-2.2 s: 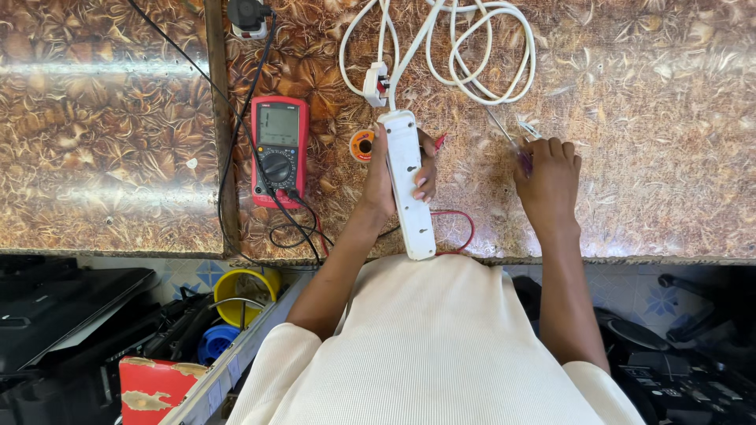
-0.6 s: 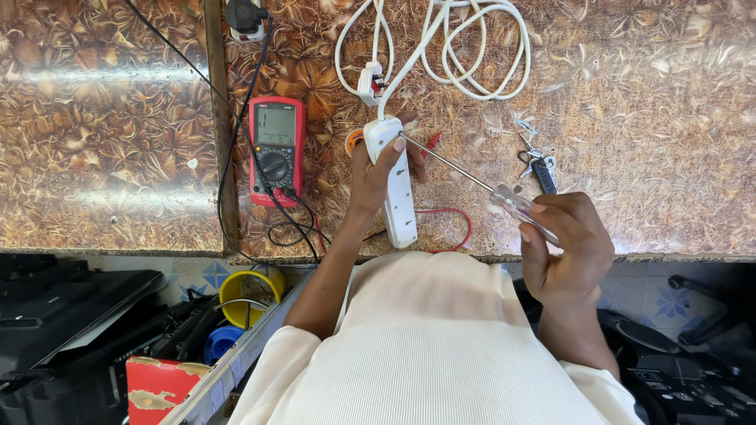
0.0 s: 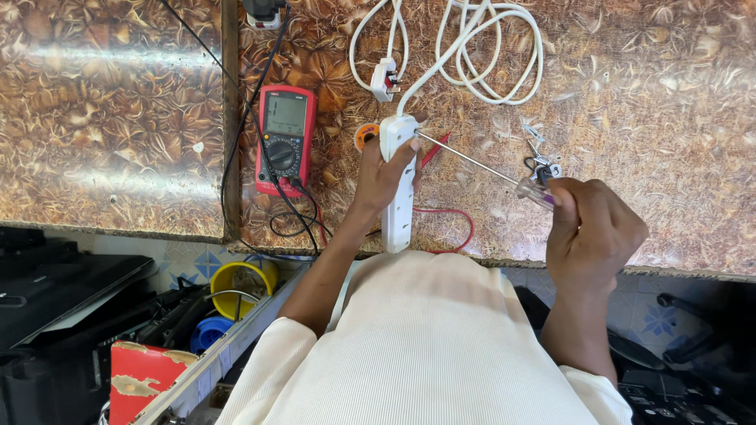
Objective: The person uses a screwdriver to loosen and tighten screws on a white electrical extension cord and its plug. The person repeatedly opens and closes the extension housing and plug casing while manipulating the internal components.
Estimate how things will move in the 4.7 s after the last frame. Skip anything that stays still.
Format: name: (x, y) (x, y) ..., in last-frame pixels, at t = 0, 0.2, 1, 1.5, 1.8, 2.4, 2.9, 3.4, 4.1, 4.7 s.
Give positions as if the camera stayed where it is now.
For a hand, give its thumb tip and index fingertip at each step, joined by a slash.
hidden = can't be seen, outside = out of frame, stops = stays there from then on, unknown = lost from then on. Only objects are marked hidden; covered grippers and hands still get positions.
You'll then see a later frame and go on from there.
white power strip with cord and plug: (399, 184) (394, 185) (386, 184) (381, 179) (382, 180) (364, 182) (358, 179) (354, 192) (355, 177) (365, 178)
purple-handled screwdriver: (510, 181) (505, 172) (499, 160) (488, 153) (486, 152) (472, 168) (470, 173) (455, 177) (411, 100) (405, 111)
left hand: (418, 146)/(428, 125) (414, 144)/(423, 123) (407, 142)/(416, 132) (398, 134)/(406, 165) (404, 132)/(410, 166) (392, 149)/(397, 138) (388, 150)/(389, 123) (382, 160)/(384, 143) (311, 125)/(375, 137) (318, 130)/(374, 139)
right hand: (561, 199)/(555, 192) (546, 195)/(553, 196) (556, 173)/(555, 163) (520, 164)/(520, 157) (516, 168)/(513, 157) (498, 196)/(495, 173) (489, 200)/(493, 178) (484, 186)/(469, 195) (418, 115)/(418, 115) (412, 121)/(407, 119)

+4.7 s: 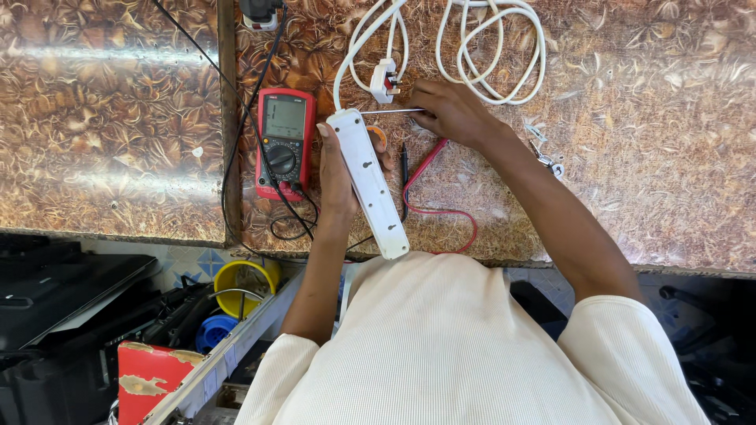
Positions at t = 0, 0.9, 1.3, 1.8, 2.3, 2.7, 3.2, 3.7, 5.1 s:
white power strip with cord and plug: (369, 183) (370, 192) (381, 189) (400, 196) (411, 198) stops
purple-handled screwdriver: (408, 111) (424, 84) (411, 129) (398, 122) (369, 123) (416, 98) (495, 167) (517, 209) (495, 205)
left hand: (320, 135)/(377, 143) (320, 144)/(380, 152) (327, 139)/(394, 153) (365, 150)/(400, 129) (370, 149)/(407, 142) (357, 135)/(410, 138) (366, 137)/(423, 131) (375, 139)/(428, 135) (382, 140)/(431, 136)
right hand: (415, 122)/(410, 119) (441, 108)/(441, 101) (403, 158)/(396, 149) (410, 162)/(398, 157) (390, 154)/(385, 140) (437, 162)/(428, 117) (514, 219)/(516, 184) (535, 230)/(576, 237) (513, 232)/(536, 247)

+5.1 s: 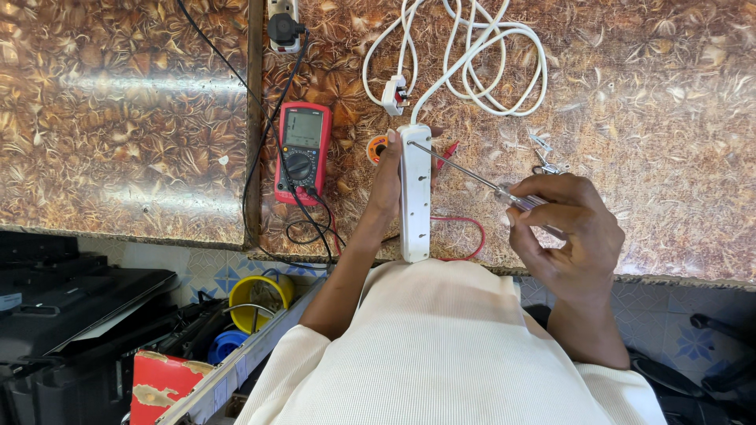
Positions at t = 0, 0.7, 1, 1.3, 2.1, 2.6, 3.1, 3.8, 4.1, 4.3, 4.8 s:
purple-handled screwdriver: (494, 188) (491, 186) (504, 178) (511, 170) (491, 183) (495, 185) (490, 182) (501, 172) (492, 167) (497, 169) (491, 167)
left hand: (392, 141)/(439, 139) (392, 141)/(438, 140) (393, 141)/(441, 140) (394, 142)/(441, 141) (392, 138)/(434, 140) (395, 141)/(439, 143) (395, 140)/(438, 143) (402, 146)/(417, 178) (397, 145)/(427, 171) (400, 145)/(430, 171) (392, 147)/(419, 166)
right hand: (511, 214)/(533, 225) (506, 212)/(525, 222) (521, 195)/(551, 196) (541, 178)/(570, 184) (512, 216)/(519, 204) (519, 215)/(523, 199) (504, 208)/(515, 187) (540, 179)/(542, 177) (529, 187)/(517, 182) (509, 192)/(524, 169) (524, 187)/(514, 174)

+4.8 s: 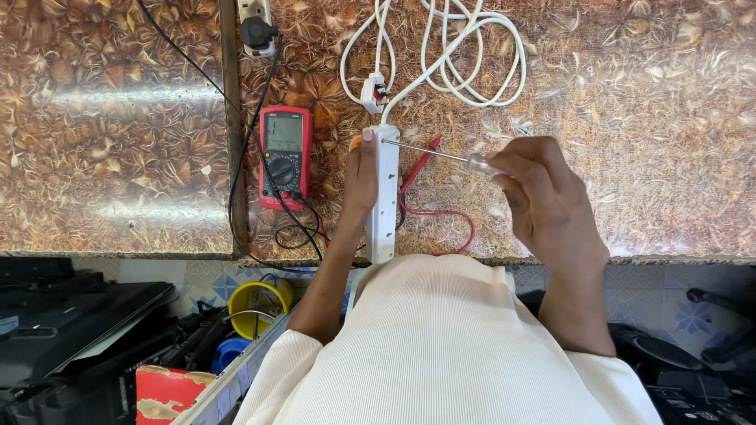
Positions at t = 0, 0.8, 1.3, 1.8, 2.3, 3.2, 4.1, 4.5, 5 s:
white power strip with cord and plug: (384, 194) (379, 195) (365, 199) (357, 204) (344, 193) (344, 132) (325, 129) (332, 131) (334, 131)
purple-handled screwdriver: (465, 161) (468, 160) (457, 185) (452, 190) (443, 185) (394, 155) (413, 106) (396, 118) (414, 112)
left hand: (369, 146)/(399, 163) (366, 141)/(400, 172) (398, 170)/(395, 135) (383, 174)/(381, 139) (373, 161)/(371, 117) (352, 153)/(383, 138) (364, 167)/(360, 145) (368, 176)/(372, 142) (368, 175)/(372, 135)
right hand: (500, 179)/(489, 167) (498, 175)/(490, 166) (486, 215)/(481, 193) (479, 217)/(471, 200) (466, 199)/(446, 199) (397, 203)/(385, 190) (415, 129)/(409, 123) (410, 133)/(407, 129) (429, 128)/(426, 124)

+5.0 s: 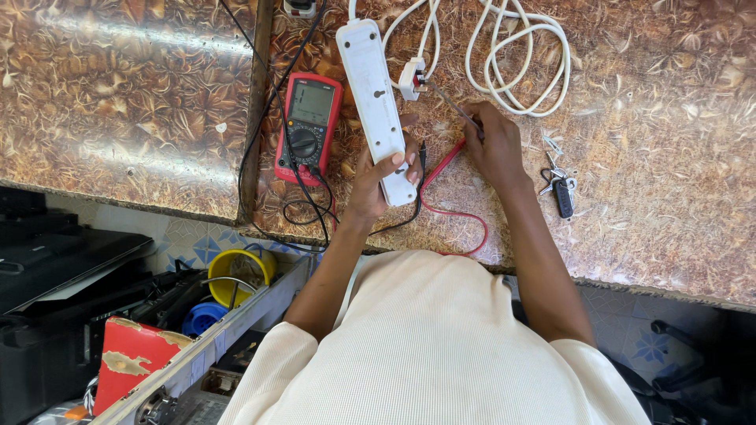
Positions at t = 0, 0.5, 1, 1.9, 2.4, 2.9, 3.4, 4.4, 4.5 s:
purple-handled screwdriver: (455, 106) (428, 173) (441, 152) (539, 226) (523, 234) (505, 227) (496, 229) (500, 224) (493, 222)
left hand: (404, 164)/(414, 123) (413, 155)/(411, 130) (421, 155)/(421, 137) (387, 135)/(402, 102) (394, 135)/(409, 105) (400, 135)/(411, 107) (401, 137)/(415, 135) (417, 150)/(420, 119) (414, 148)/(416, 121)
right hand: (466, 125)/(464, 121) (430, 193)/(429, 185) (432, 191)/(437, 183) (541, 256)/(563, 237) (554, 262)/(592, 268) (536, 255)/(555, 265) (524, 261)/(532, 267) (522, 241)/(532, 235) (523, 253)/(521, 228)

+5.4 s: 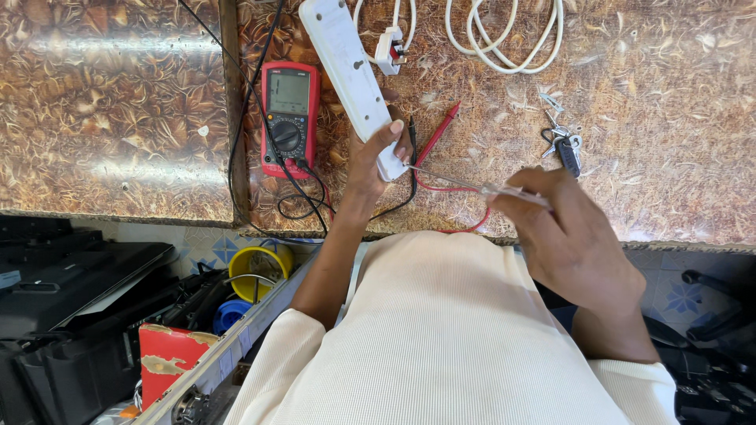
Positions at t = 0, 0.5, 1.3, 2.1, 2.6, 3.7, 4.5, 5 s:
white power strip with cord and plug: (353, 87) (357, 81) (348, 87) (357, 84) (344, 84) (370, 86) (389, 68) (361, 79)
purple-handled screwdriver: (478, 189) (486, 193) (491, 182) (482, 177) (469, 183) (454, 207) (495, 209) (550, 79)
left hand: (402, 133)/(399, 103) (403, 135)/(399, 102) (334, 122)/(387, 132) (341, 114)/(390, 129) (334, 110)/(381, 129) (357, 117)/(398, 137) (367, 98)/(424, 124) (341, 98)/(408, 75)
right hand: (529, 213)/(499, 202) (531, 220)/(514, 216) (533, 200)/(519, 194) (522, 194)/(508, 188) (506, 193)/(500, 187) (474, 232)/(475, 218) (530, 239)/(514, 215) (540, 146)/(556, 127)

